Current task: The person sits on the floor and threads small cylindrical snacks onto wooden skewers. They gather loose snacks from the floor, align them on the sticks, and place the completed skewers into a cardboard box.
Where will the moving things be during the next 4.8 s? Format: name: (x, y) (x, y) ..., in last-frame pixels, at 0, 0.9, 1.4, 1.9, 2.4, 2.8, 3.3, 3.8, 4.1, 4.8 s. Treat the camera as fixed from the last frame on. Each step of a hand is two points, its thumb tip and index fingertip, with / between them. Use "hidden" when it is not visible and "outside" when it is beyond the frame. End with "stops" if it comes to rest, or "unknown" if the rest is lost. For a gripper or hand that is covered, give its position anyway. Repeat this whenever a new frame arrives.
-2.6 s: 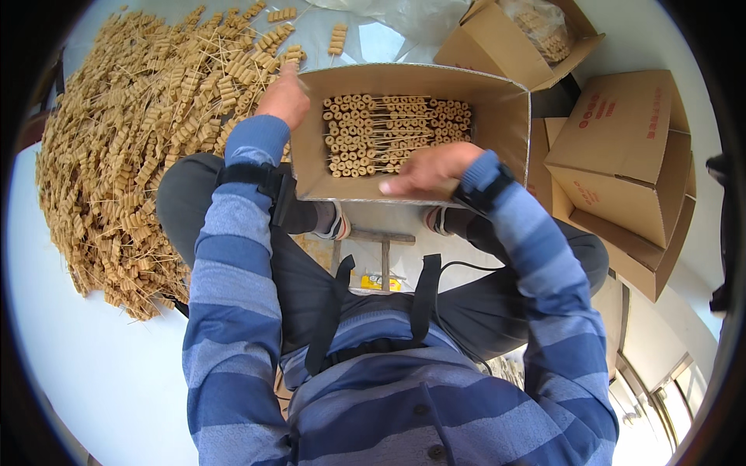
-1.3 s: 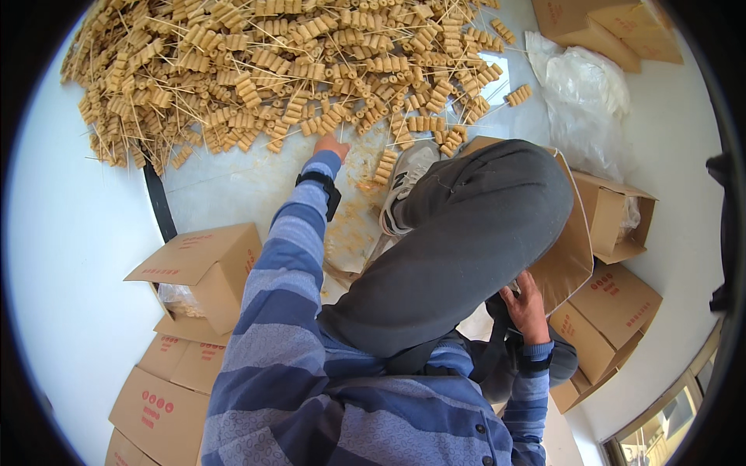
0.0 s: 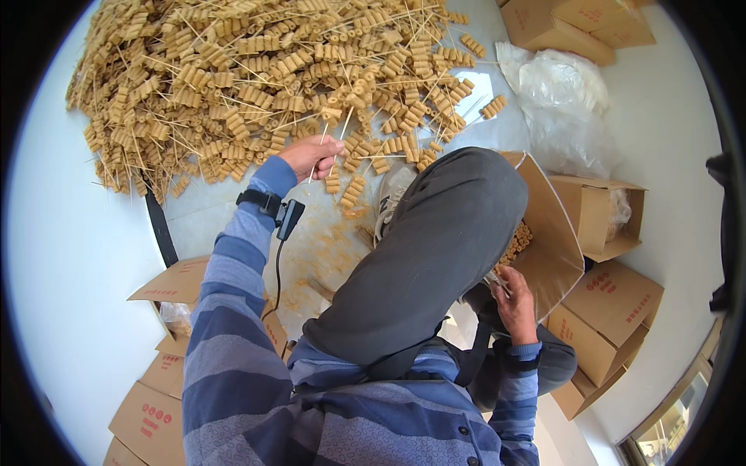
bunch of snack skewers: (346, 103) (597, 167) (582, 145) (571, 146) (563, 133) (569, 145) (563, 136) (558, 133) (565, 144) (578, 161)
left hand: (343, 141)/(340, 156) (335, 176)/(335, 170) (335, 181)/(311, 158) (291, 177)/(268, 167) (273, 210)/(266, 210) (312, 201)/(315, 201) (328, 199)/(319, 180) (326, 212)/(332, 197) (349, 209)/(357, 202) (311, 170)/(317, 157)
right hand: (497, 285)/(503, 267) (570, 205)/(532, 185) (564, 209)/(523, 197) (566, 210)/(524, 201) (558, 204)/(514, 193) (560, 206)/(518, 192) (557, 207)/(511, 196) (554, 206)/(511, 198) (555, 209)/(509, 200) (538, 212)/(490, 203)

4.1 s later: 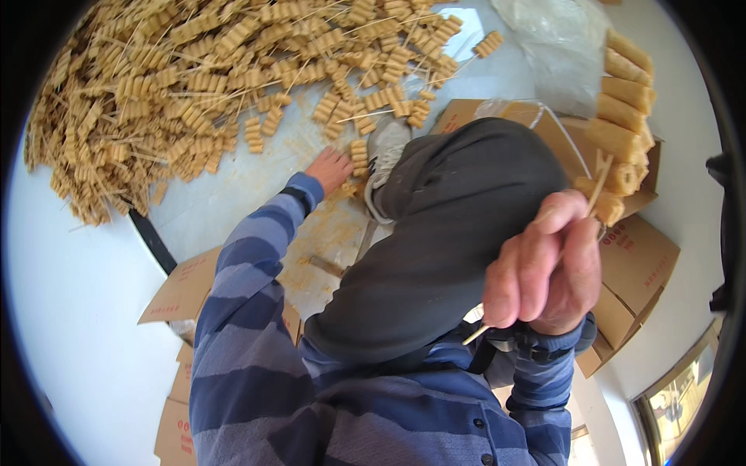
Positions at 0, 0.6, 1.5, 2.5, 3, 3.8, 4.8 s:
bunch of snack skewers: (620, 126) (633, 148) (527, 362) (498, 336) (496, 327) (473, 313) (497, 352)
left hand: (339, 176)/(346, 167) (275, 160)/(281, 141) outside/(570, 291) (407, 363)/(545, 275) (427, 363)/(531, 270) (430, 346)/(508, 254) (469, 429)/(542, 290)
right hand: (599, 216)/(539, 205) (578, 224)/(511, 212) (495, 380)/(463, 380) (496, 376)/(447, 368) (487, 369)/(475, 374) (491, 354)/(469, 329) (516, 371)/(473, 379)

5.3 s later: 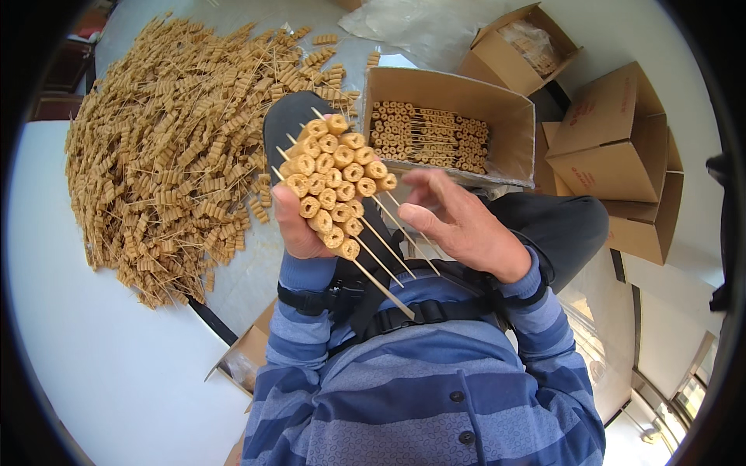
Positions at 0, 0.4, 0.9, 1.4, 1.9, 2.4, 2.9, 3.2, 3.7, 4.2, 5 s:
bunch of snack skewers: (332, 181) (373, 157) (480, 84) (469, 161) (473, 163) (471, 164) (471, 164) (471, 164) (471, 164) (471, 164) hidden
left hand: (252, 197)/(331, 130) (342, 188)/(363, 138) (478, 115)/(455, 60) (455, 178)/(465, 153) (470, 182)/(473, 150) (451, 175)/(463, 149) (444, 159)/(468, 150) (444, 166)/(464, 149) (448, 163)/(464, 147) (345, 73)/(343, 36) (312, 183)/(292, 179)
right hand: (398, 218)/(404, 191) (365, 215)/(402, 140) (461, 205)/(484, 149) (522, 204)/(514, 177) (509, 199)/(499, 178) (508, 196)/(500, 175) (506, 197)/(500, 177) (505, 198)/(499, 179) (496, 196)/(495, 184) (488, 159)/(481, 150) (372, 181)/(366, 175)

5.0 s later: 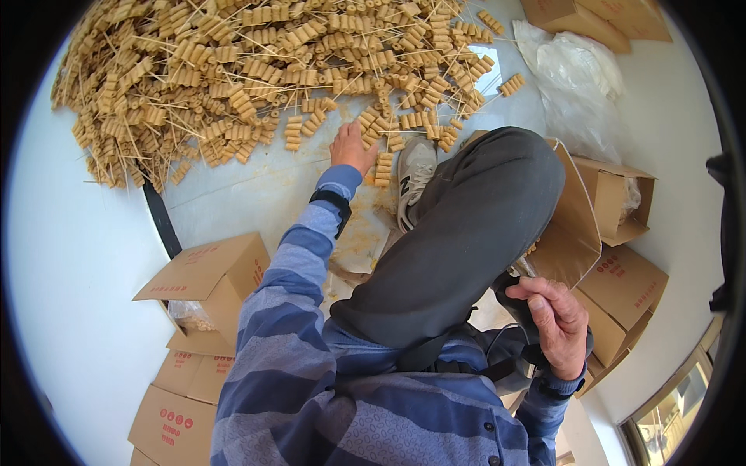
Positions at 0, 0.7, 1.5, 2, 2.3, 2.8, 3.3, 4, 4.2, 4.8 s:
bunch of snack skewers: (371, 123) (368, 137) (317, 190) (450, 218) (635, 155) (641, 210) (627, 235) (630, 252) (625, 266) (584, 328)
left hand: (373, 145)/(353, 123) (377, 152)/(360, 139) (329, 204)/(334, 179) (449, 244)/(479, 151) (418, 123)/(410, 100) (406, 134)/(408, 130) (372, 106)/(379, 100) (360, 82)/(355, 87) (387, 64)/(390, 84) (561, 318)/(558, 302)
right hand: (532, 300)/(526, 282) (522, 275)/(516, 263) (527, 261)/(525, 234) (538, 176)/(527, 142) (624, 190)/(634, 167) (609, 219)/(610, 211) (595, 248)/(600, 234) (587, 263)/(580, 261) (580, 278)/(569, 271) (558, 345)/(532, 316)

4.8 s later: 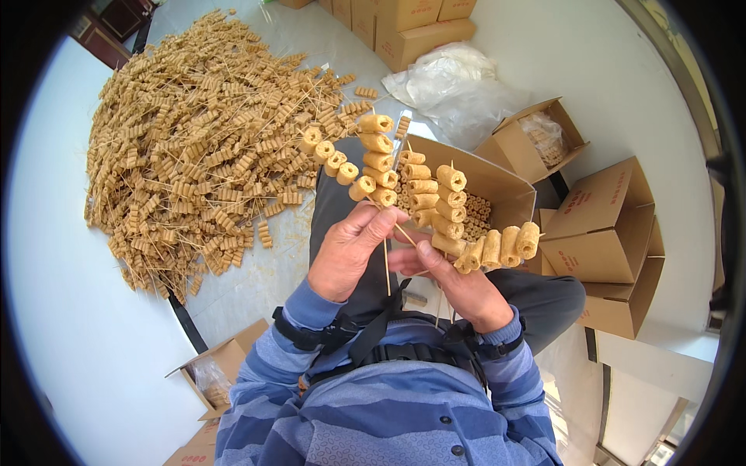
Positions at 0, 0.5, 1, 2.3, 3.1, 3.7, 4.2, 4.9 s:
bunch of snack skewers: (455, 221) (446, 213) (431, 222) (409, 226) (397, 233) (413, 215) (440, 235) (414, 247)
left hand: (388, 215)/(401, 215) (395, 215)/(428, 201) (354, 151)/(389, 148) (367, 208)/(404, 189) (348, 200)/(392, 192) (366, 180)/(406, 168) (387, 201)/(432, 175) (375, 208)/(435, 203)
right hand: (423, 243)/(398, 241) (421, 261)/(407, 273) (416, 276)/(394, 276) (421, 272)/(435, 251) (421, 284)/(423, 256) (455, 254)/(455, 249) (461, 270)/(448, 290) (439, 288)/(457, 253)

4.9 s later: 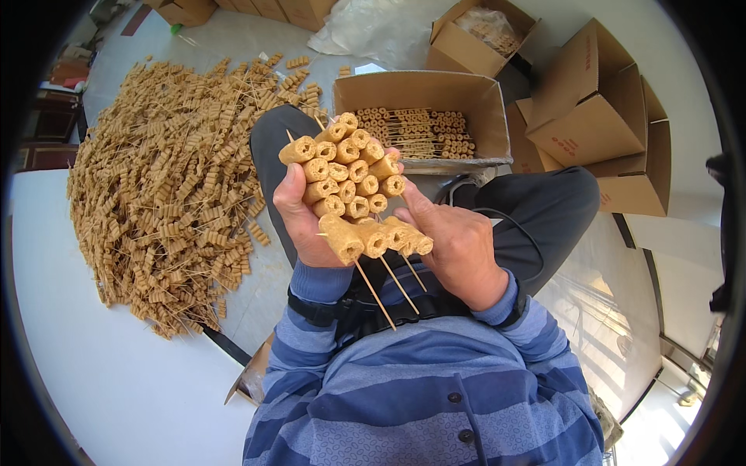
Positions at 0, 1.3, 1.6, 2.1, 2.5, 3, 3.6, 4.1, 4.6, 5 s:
bunch of snack skewers: (350, 186) (348, 175) (340, 153) (405, 105) (461, 95) (459, 117) (454, 116) (450, 111) stops
left hand: (285, 166)/(355, 131) (278, 170)/(354, 129) (282, 157)/(334, 125) (389, 113)/(385, 89) (450, 119)/(455, 69) (448, 140)/(467, 108) (450, 138)/(457, 106) (442, 142)/(445, 120) (328, 49)/(324, 33) (290, 215)/(289, 215)
right hand: (404, 220)/(402, 174) (396, 205)/(398, 184) (371, 211)/(408, 118) (394, 160)/(427, 102) (437, 200)/(438, 174) (463, 178)/(459, 164) (460, 180)/(456, 166) (457, 176)/(456, 169) (447, 140)/(438, 127) (413, 152)/(407, 145)

